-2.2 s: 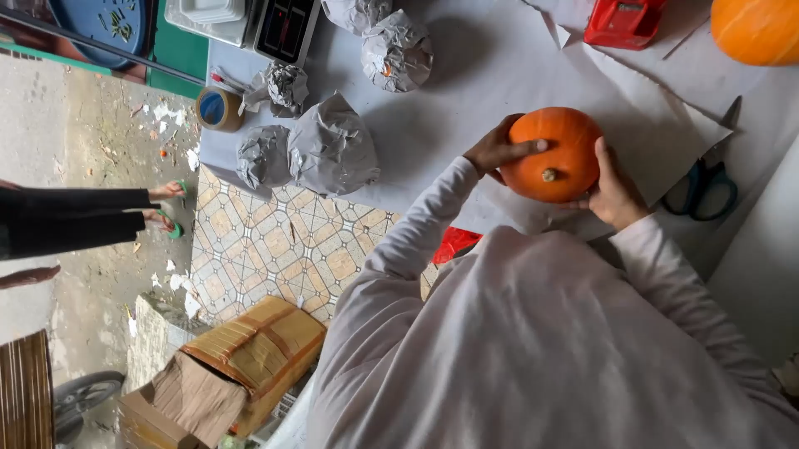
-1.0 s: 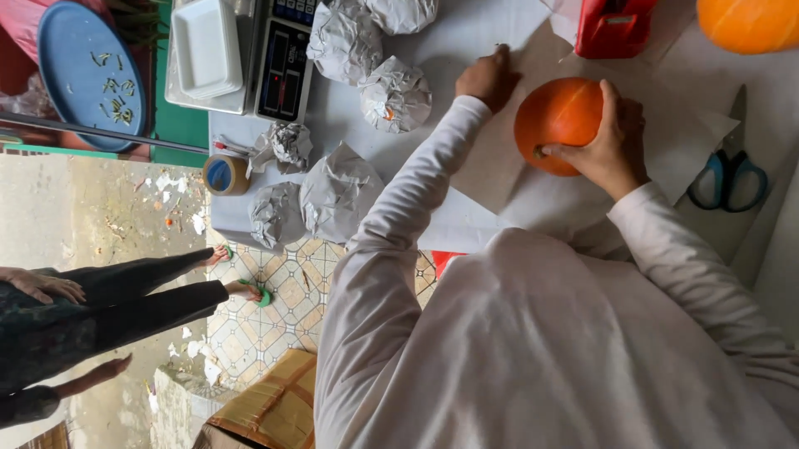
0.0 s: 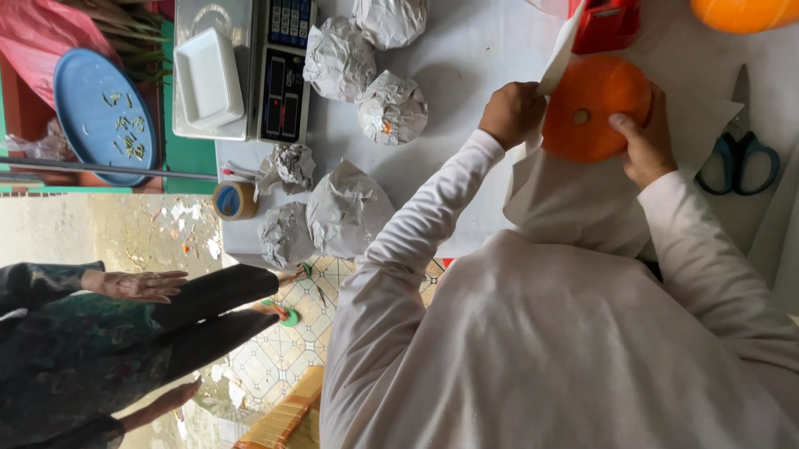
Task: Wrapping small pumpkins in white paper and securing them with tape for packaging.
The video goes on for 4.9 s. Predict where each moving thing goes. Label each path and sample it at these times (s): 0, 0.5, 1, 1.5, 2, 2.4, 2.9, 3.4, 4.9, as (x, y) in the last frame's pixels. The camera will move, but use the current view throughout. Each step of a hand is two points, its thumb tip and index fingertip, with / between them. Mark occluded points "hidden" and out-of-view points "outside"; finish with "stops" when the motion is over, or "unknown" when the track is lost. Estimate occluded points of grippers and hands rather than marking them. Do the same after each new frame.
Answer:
small orange pumpkin: (597, 107) (570, 139) (600, 133) (606, 143) (552, 132) (542, 132) (531, 118) (535, 123) (526, 163)
white wrapping paper sheet: (587, 175) (539, 154) (563, 126) (579, 131) (558, 176) (538, 175) (530, 144) (508, 149) (514, 133)
left hand: (531, 105)/(524, 111) (546, 111)/(534, 121) (600, 151)/(589, 98) (607, 169)/(605, 129) (528, 142)/(524, 81) (561, 126)/(540, 101) (576, 152)/(538, 115) (551, 143)/(538, 131) (530, 170)/(519, 124)
right hand: (613, 117)/(634, 79) (589, 113)/(588, 117) (611, 123)/(593, 134) (625, 162)/(669, 163) (590, 133)/(602, 143) (549, 118)/(550, 105) (591, 102)/(614, 63) (570, 102)/(550, 65) (566, 140)/(556, 135)

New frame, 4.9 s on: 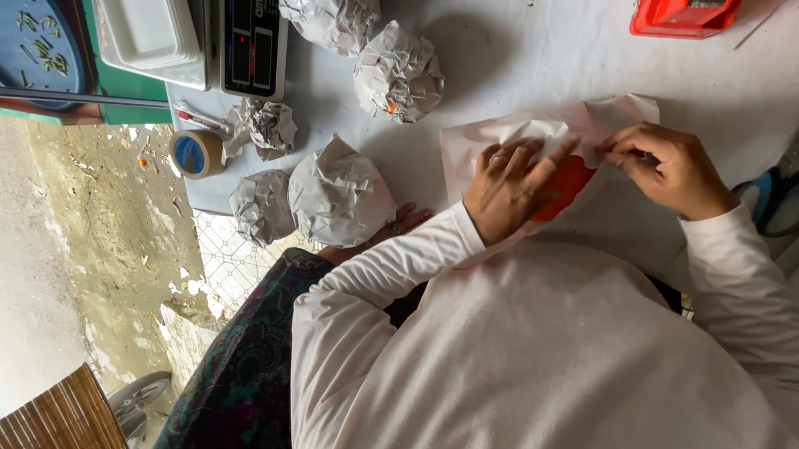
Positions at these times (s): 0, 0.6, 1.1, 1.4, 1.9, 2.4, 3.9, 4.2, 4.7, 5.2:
small orange pumpkin: (562, 185) (551, 181) (550, 181) (540, 176) (531, 172) (527, 154) (530, 149) (543, 146) (546, 146) (554, 174)
white wrapping paper sheet: (556, 143) (562, 141) (565, 135) (561, 131) (564, 137) (588, 129) (593, 110) (595, 120) (572, 102) (573, 134)
left hand: (563, 187)/(567, 140) (546, 196)/(556, 184) (543, 146)/(537, 143) (523, 146)/(528, 137) (514, 136)/(517, 129) (503, 136)/(485, 92) (536, 74)/(523, 76) (540, 86)/(542, 86) (550, 135)/(541, 98) (557, 201)/(566, 144)
right hand: (613, 156)/(604, 149) (532, 232)/(535, 153) (578, 180)/(586, 184) (564, 166)/(559, 146) (582, 156)/(557, 165) (581, 136)/(529, 143) (512, 177)/(581, 103) (538, 177)/(584, 132) (526, 176)/(593, 127) (591, 265)/(590, 225)

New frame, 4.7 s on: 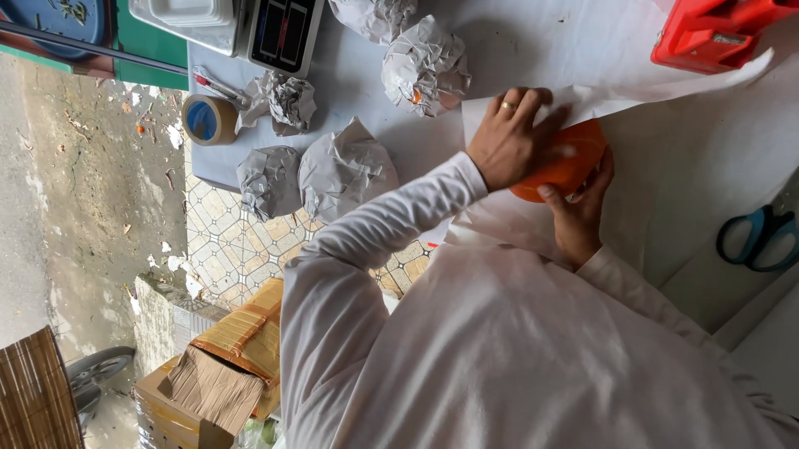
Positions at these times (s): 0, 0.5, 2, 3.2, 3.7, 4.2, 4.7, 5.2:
small orange pumpkin: (562, 157) (564, 186) hidden hidden hidden hidden hidden hidden
white wrapping paper sheet: (593, 118) (588, 150) (527, 242) (540, 227) (533, 202) (529, 195) (529, 181) (501, 173)
left hand: (568, 148)/(564, 110) (563, 214)/(581, 157) (491, 252)/(479, 234) (573, 258)/(485, 227) (562, 243)/(503, 223) (531, 219)/(501, 193) (488, 195)/(482, 201) (572, 244)/(538, 216)
right hand: (540, 184)/(608, 145) (591, 276)/(595, 237) (519, 206)/(515, 148) (566, 171)/(545, 167) (550, 173)/(541, 176) (501, 240)/(476, 204) (522, 107)/(523, 90) (494, 125)/(528, 90)

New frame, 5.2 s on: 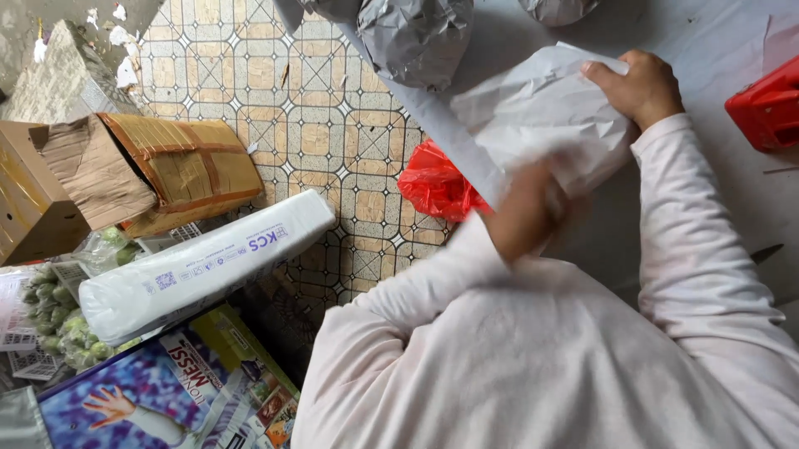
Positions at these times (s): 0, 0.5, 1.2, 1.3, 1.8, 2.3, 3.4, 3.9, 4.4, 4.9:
white wrapping paper sheet: (549, 118) (554, 109) (602, 115) (603, 112) (590, 136) (614, 161) (560, 193) (565, 199) (561, 207) (550, 198)
left hand: (583, 196)/(573, 157) (576, 117)/(539, 101) (596, 67)/(582, 70) (597, 68)/(585, 68) (657, 57)/(638, 67) (620, 160)/(623, 124) (566, 207)/(587, 128) (565, 215)/(587, 181) (555, 228)/(588, 139) (557, 172)/(569, 161)
right hand: (583, 64)/(622, 61) (589, 64)/(602, 56) (626, 71)/(645, 81) (624, 77)/(675, 20) (618, 93)/(629, 89) (644, 209)/(621, 209) (599, 178)/(594, 164) (609, 191)/(600, 159) (569, 201)/(573, 182) (650, 175)/(649, 171)

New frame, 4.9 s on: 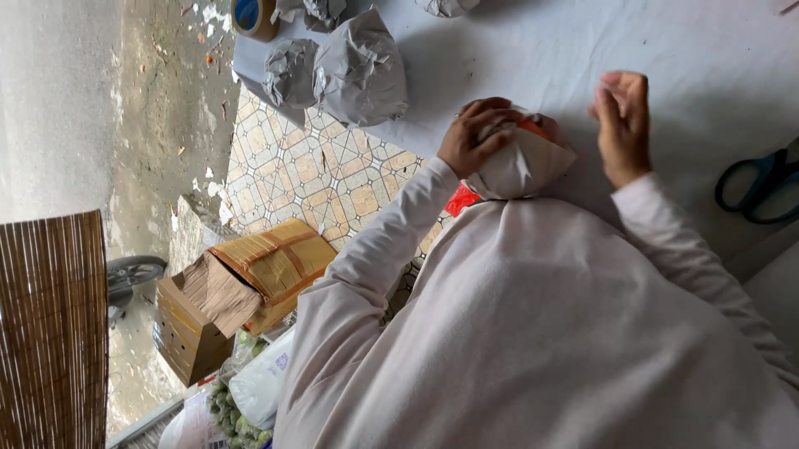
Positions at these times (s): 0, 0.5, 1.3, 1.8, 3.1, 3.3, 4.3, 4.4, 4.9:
small orange pumpkin: (524, 147) (510, 148) (520, 138) (520, 130) (491, 135) (481, 132) (471, 131) (473, 130) (488, 121)
white wrapping paper sheet: (519, 158) (501, 161) (513, 150) (511, 139) (505, 125) (487, 124) (473, 125) (473, 124) (484, 120)
left hand: (510, 132)/(520, 117) (488, 144)/(499, 130) (520, 177)/(531, 124) (527, 147)/(529, 125) (498, 98)/(511, 102) (472, 181)/(496, 85) (420, 103)/(442, 77) (417, 130)/(414, 91) (486, 178)/(472, 90)
right hand: (603, 89)/(607, 84) (544, 151)/(543, 145) (530, 184)/(554, 121) (520, 154)/(527, 100) (497, 153)/(517, 99) (491, 163)/(499, 111) (474, 158)/(476, 105) (478, 156)/(479, 103) (484, 143)/(490, 90)

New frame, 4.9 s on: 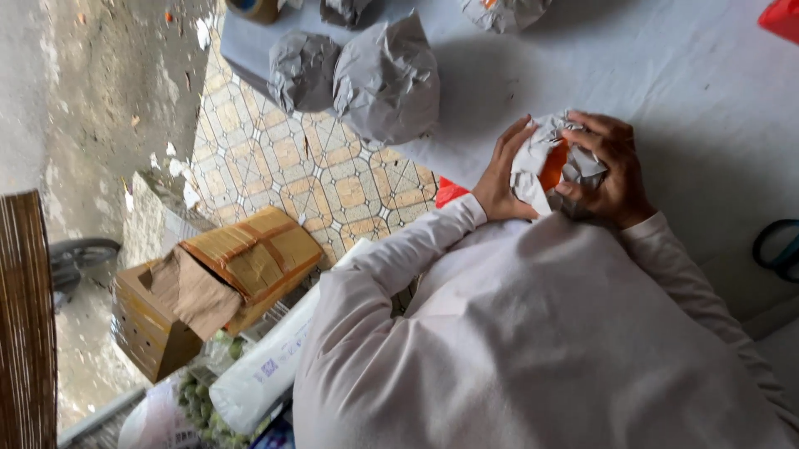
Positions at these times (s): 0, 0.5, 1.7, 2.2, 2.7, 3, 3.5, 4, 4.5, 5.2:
small orange pumpkin: (553, 166) (582, 141) (568, 150) (576, 151) (576, 147) (582, 151) (579, 153) (574, 158) (570, 160) (566, 159)
white wrapping paper sheet: (549, 165) (577, 153) (561, 154) (567, 156) (567, 152) (573, 154) (569, 158) (567, 163) (565, 165) (561, 165)
piece of clear tape: hidden hidden hidden hidden hidden (758, 98) (726, 101) (609, 123) (596, 141) (580, 153)
left hand: (542, 225)/(533, 125) (598, 168)/(603, 96) (560, 152)/(576, 129) (561, 141)/(579, 132) (561, 132)/(580, 123) (565, 138)/(584, 127) (565, 142)/(580, 123) (567, 150)/(584, 149) (573, 151)/(569, 152) (561, 151)/(566, 146)
right hand: (552, 193)/(563, 135) (618, 131)/(609, 99) (674, 110)/(649, 109) outside outside outside/(781, 68) (754, 61)/(744, 76) (617, 103)/(631, 139) (622, 134)/(647, 168) (585, 157)/(628, 171)

